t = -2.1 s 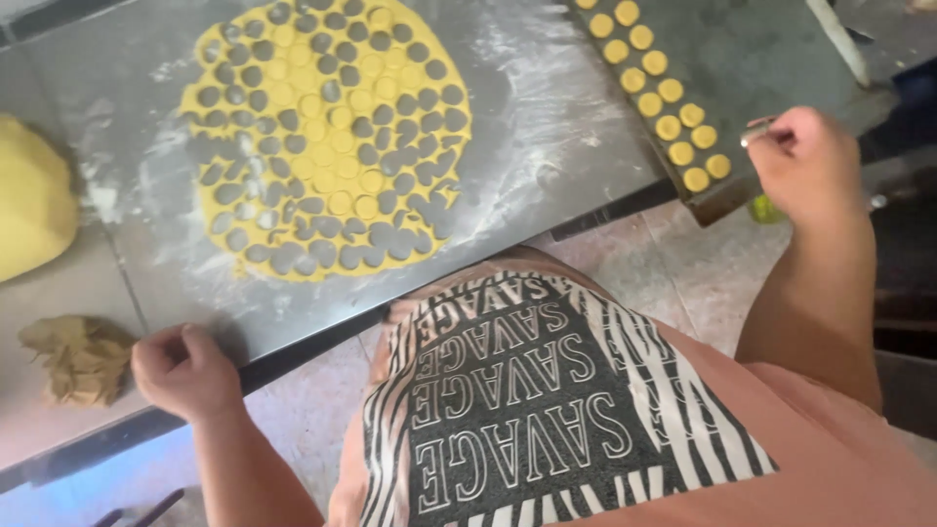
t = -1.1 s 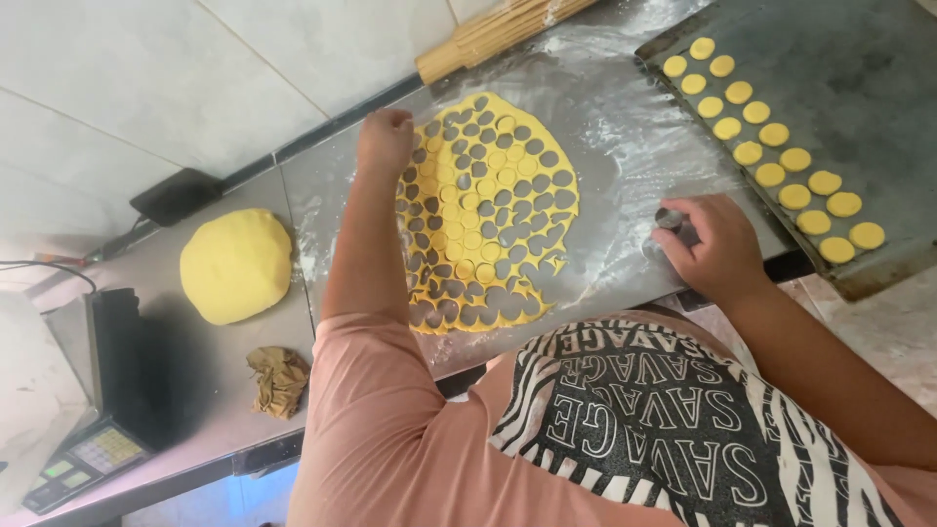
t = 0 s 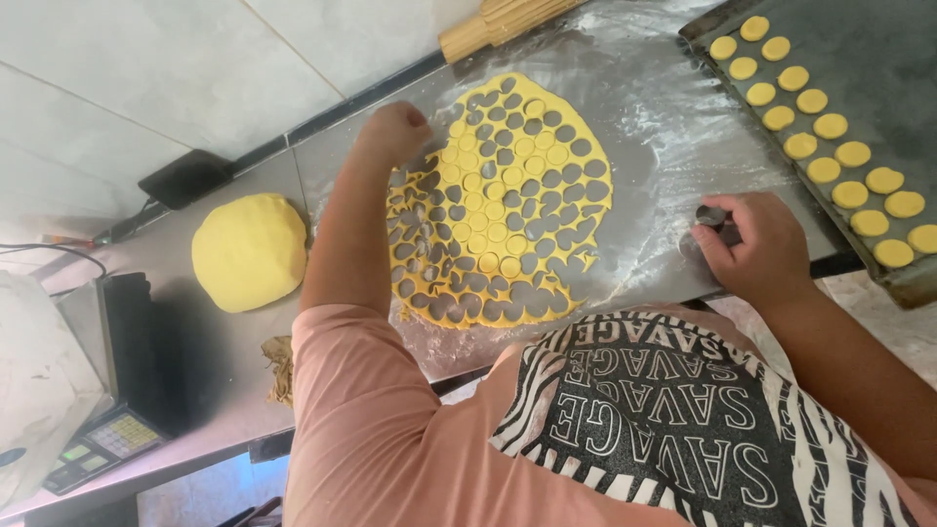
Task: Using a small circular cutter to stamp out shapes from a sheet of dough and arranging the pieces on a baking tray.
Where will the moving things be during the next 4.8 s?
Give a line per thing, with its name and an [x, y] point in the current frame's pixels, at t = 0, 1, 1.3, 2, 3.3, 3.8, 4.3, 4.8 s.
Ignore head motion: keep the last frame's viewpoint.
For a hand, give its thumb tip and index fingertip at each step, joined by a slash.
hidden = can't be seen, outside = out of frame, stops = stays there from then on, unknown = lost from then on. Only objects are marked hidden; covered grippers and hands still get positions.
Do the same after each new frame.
small round metal cutter: [712, 217] [735, 216] [762, 236] outside [881, 394] [855, 405] [849, 388] [848, 376]
yellow dough disc: hidden hidden [561, 70] outside outside stops
lacy yellow dough scrap: hidden hidden hidden hidden hidden [464, 153] [414, 193] [416, 215]
left hand: [421, 130]/[423, 129] [469, 131]/[448, 122] [570, 85]/[560, 69] outside [465, 144]/[474, 144] [464, 149]/[466, 144] [439, 162]/[429, 153] [446, 194]/[443, 190]
right hand: [700, 229]/[706, 203] [718, 218]/[730, 197] [739, 237]/[763, 216] outside [890, 398]/[913, 389] [861, 408]/[888, 399] [853, 393]/[866, 380] [849, 381]/[873, 369]

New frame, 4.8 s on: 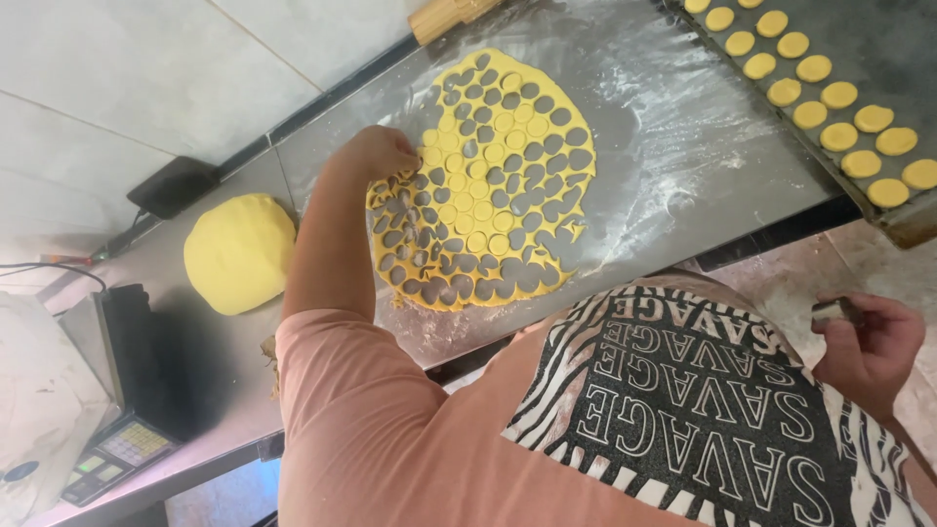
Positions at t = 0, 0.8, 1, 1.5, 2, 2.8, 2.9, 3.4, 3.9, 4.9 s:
small round metal cutter: [830, 312] [825, 312] [823, 310] [830, 317] [850, 324] outside outside outside outside [867, 337]
yellow dough disc: hidden hidden hidden [431, 137] [427, 105] outside outside outside stops
left hand: [413, 164]/[412, 161] [410, 200]/[392, 195] [400, 188]/[395, 173] [421, 141]/[408, 139] [423, 116]/[405, 110] outside outside outside [582, 66]/[578, 63] [466, 130]/[428, 130]
right hand: [831, 317]/[855, 301] [829, 317]/[845, 301] [824, 315]/[841, 300] [833, 320]/[856, 309] [848, 332]/[873, 315] outside outside outside outside [872, 340]/[896, 327]

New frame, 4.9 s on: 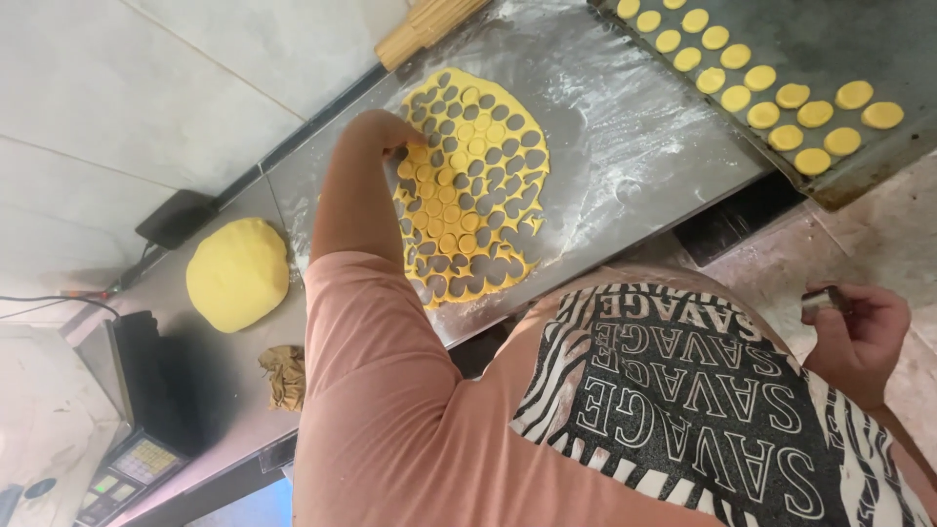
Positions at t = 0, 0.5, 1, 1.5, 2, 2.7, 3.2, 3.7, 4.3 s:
small round metal cutter: [821, 303] [863, 294] outside outside [936, 268] [794, 288] [771, 308] [762, 308] [769, 297]
yellow dough disc: [417, 149] [557, 49] [825, 65] [826, 64] [815, 64] stops
left hand: [431, 144]/[398, 148] [562, 65]/[554, 51] [833, 77]/[820, 65] [830, 76]/[816, 62] [674, 84]/[662, 82] [410, 147]/[394, 155] [394, 146]/[383, 152] [367, 183]/[372, 180] [396, 170]/[382, 174]
right hand: [826, 306]/[846, 291] [867, 298]/[890, 284] outside outside outside [798, 292]/[811, 278] [774, 310]/[792, 296] [758, 310]/[779, 297] [763, 299]/[780, 285]

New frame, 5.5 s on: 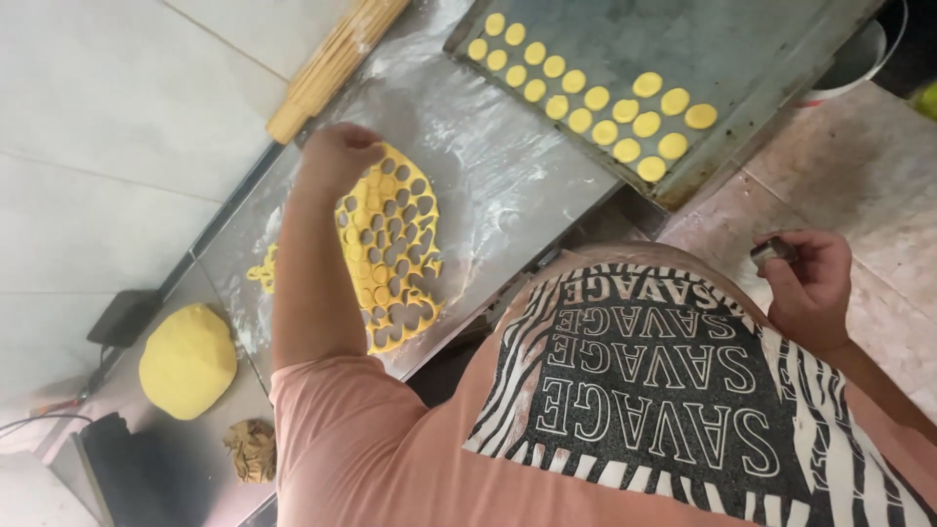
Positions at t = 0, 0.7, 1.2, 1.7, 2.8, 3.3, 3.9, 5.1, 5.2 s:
small round metal cutter: [770, 253] [848, 244] [832, 249] [798, 254] [669, 286] [663, 291] [678, 292] [833, 247] [844, 246]
yellow dough disc: [376, 149] [618, 68] stops
yellow dough disc: hidden hidden hidden hidden hidden hidden [332, 231] [588, 51] [591, 50]
left hand: [377, 153]/[380, 149] [624, 69]/[625, 70] [622, 66]/[624, 62] [587, 55]/[575, 40] [316, 243]/[313, 243] [303, 282]/[291, 289] [328, 226]/[305, 235] [595, 45]/[594, 45] [598, 42]/[597, 42]
right hand: [773, 256]/[789, 241] [848, 246]/[867, 232] [831, 251]/[852, 235] [797, 254]/[822, 239] [670, 290]/[678, 277] [664, 295]/[672, 280] [679, 296]/[692, 281] [832, 248]/[853, 236] [846, 250]/[867, 236]

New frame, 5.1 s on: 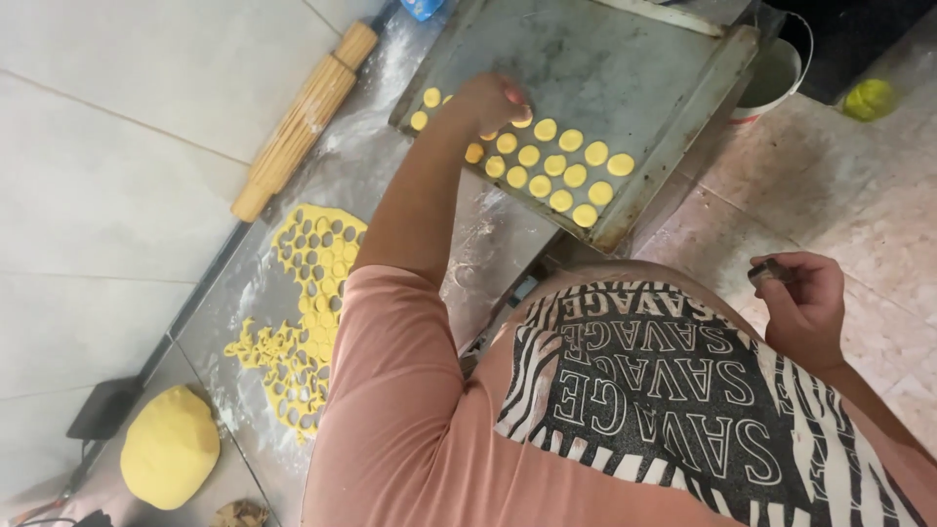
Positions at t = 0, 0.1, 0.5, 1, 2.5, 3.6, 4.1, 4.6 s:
small round metal cutter: [766, 272] [775, 271] [776, 252] [483, 312] [192, 404] [221, 396] [201, 411] [199, 412]
yellow dough disc: hidden hidden hidden hidden [301, 280] [497, 114] hidden hidden
left hand: [524, 113]/[525, 112] [527, 110]/[528, 109] [521, 105]/[512, 94] [484, 320]/[496, 287] [203, 399]/[181, 405] [225, 391]/[245, 407] [207, 406]/[201, 411] [204, 407]/[199, 411]
right hand: [765, 274]/[781, 261] [778, 275]/[793, 260] [777, 255]/[793, 240] [476, 336]/[451, 306] [306, 282]/[310, 272] [496, 119]/[491, 105] [328, 269]/[326, 263] [298, 312]/[298, 314]

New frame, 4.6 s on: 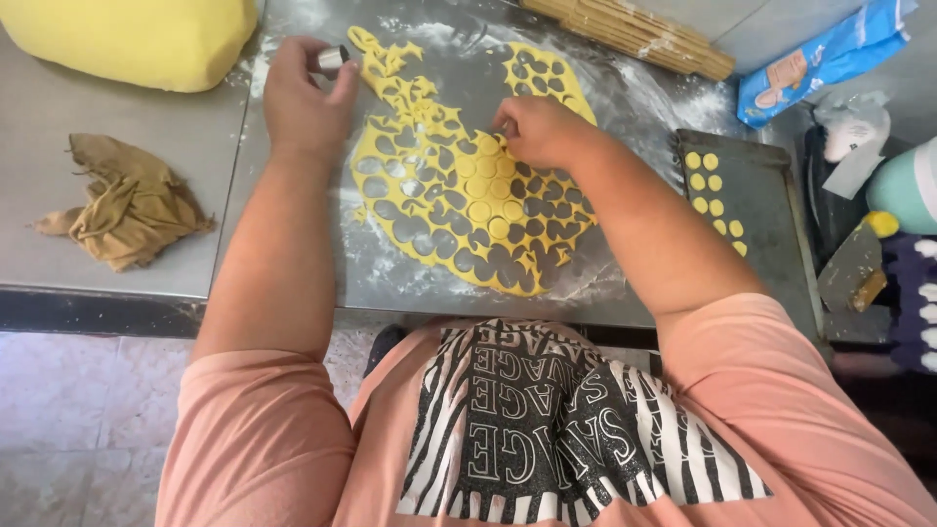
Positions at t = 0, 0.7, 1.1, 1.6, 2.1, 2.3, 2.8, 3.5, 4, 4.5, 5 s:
small round metal cutter: [332, 59] [332, 60] [333, 59] [333, 60] [333, 58] [320, 56] [313, 69] [313, 62] [322, 65] [332, 65] [332, 64]
yellow dough disc: hidden hidden [515, 150] [516, 142] [583, 140] [710, 174] [731, 212] [729, 211] hidden hidden hidden
left hand: [349, 65]/[331, 57] [351, 65]/[334, 58] [350, 64]/[335, 58] [351, 63]/[335, 57] [342, 64]/[330, 55] [329, 60]/[314, 52] [321, 71]/[307, 59] [323, 67]/[306, 55] [331, 71]/[320, 65] [345, 71]/[337, 70] [344, 69]/[333, 68]
right hand: [521, 138]/[496, 131] [541, 96]/[536, 102] [513, 172]/[509, 148] [524, 142]/[513, 134] [582, 143]/[585, 125] [710, 174]/[716, 157] [731, 212]/[730, 197] [729, 214]/[728, 200] [683, 126]/[689, 116] [473, 137]/[495, 137] [453, 117]/[454, 109]

